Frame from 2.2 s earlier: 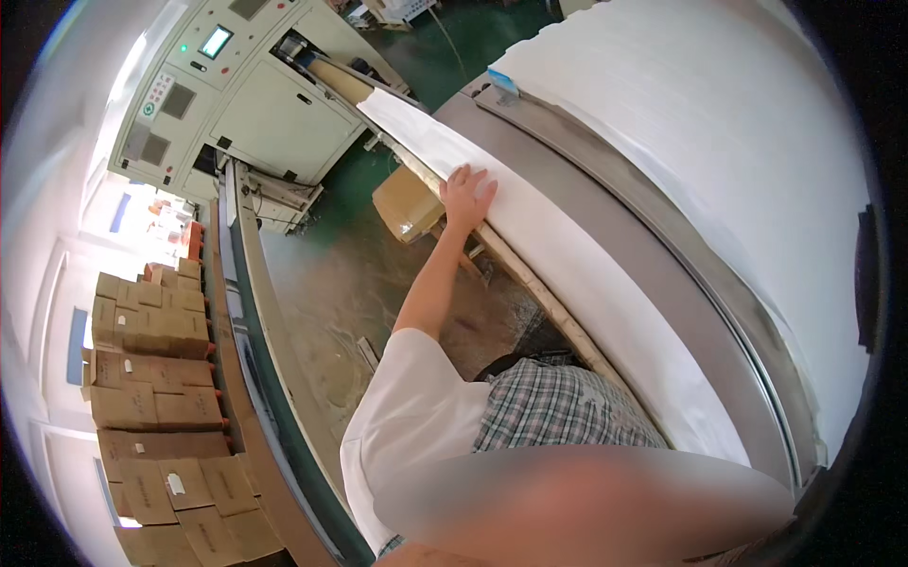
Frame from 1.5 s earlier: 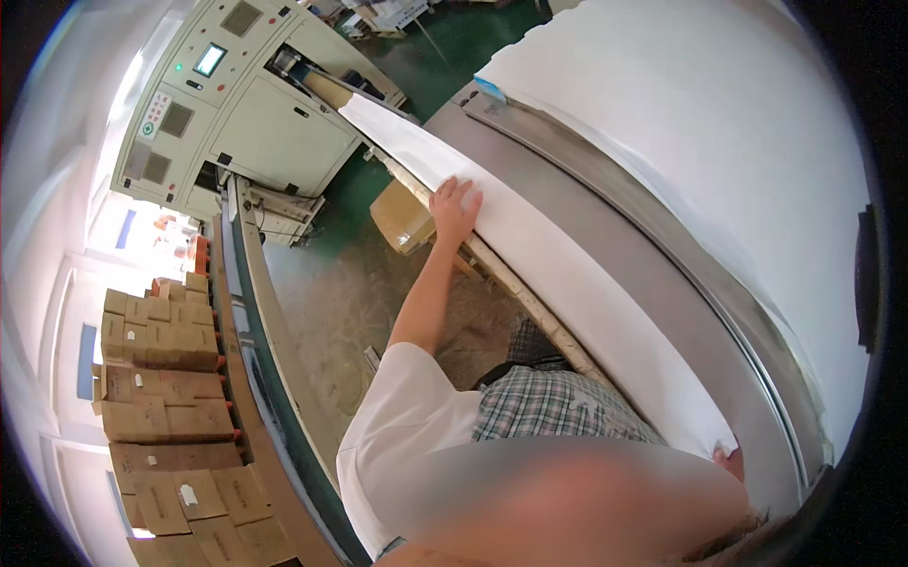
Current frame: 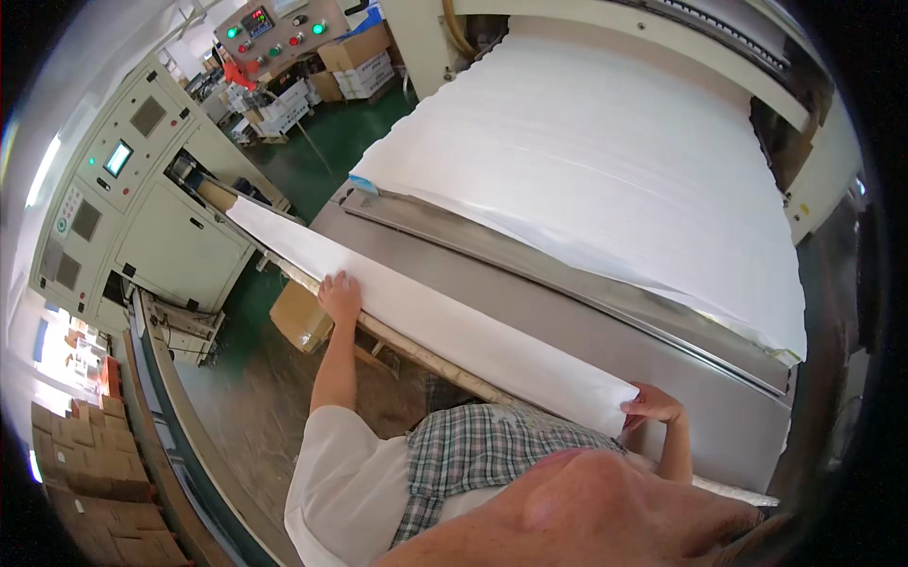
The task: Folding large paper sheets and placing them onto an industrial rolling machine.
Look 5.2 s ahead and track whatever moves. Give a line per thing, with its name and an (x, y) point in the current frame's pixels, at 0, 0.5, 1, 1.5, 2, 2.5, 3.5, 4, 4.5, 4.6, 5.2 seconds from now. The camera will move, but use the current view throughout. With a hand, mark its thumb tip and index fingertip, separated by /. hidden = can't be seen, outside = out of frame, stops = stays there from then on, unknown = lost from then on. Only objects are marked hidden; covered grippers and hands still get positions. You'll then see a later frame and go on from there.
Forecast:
right hand: (623, 407)/(620, 395) (624, 405)/(620, 395) (623, 404)/(619, 395) (624, 404)/(620, 394) (624, 405)/(621, 393) (624, 405)/(620, 392) (642, 400)/(630, 382) (631, 405)/(626, 383) (619, 402)/(622, 382) stops

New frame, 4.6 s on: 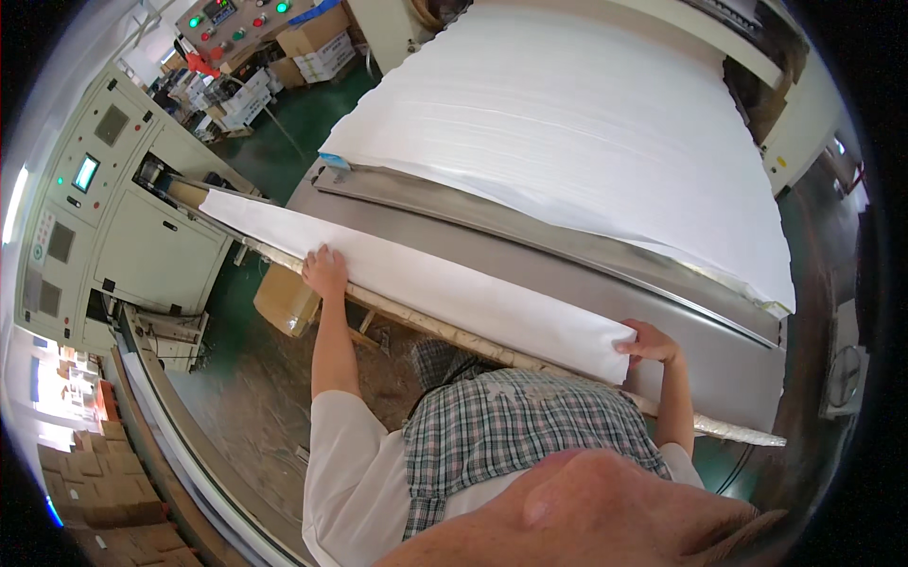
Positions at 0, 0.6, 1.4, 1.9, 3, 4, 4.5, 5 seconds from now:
long folded white paper sheet: (443, 288) (441, 288) (424, 283) (426, 283) (427, 282) (438, 292) stops

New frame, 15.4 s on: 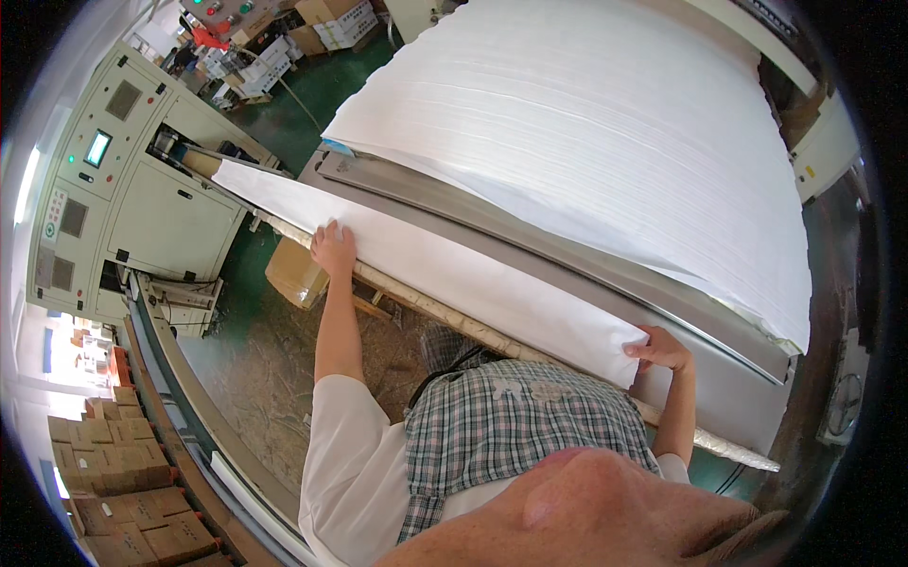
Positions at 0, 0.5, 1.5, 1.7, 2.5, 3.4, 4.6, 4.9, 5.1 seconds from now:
right hand: (627, 351)/(627, 337) (626, 350)/(628, 345) (627, 350)/(628, 337) (627, 350)/(630, 328) (639, 339)/(638, 320) (662, 306)/(634, 316) stops

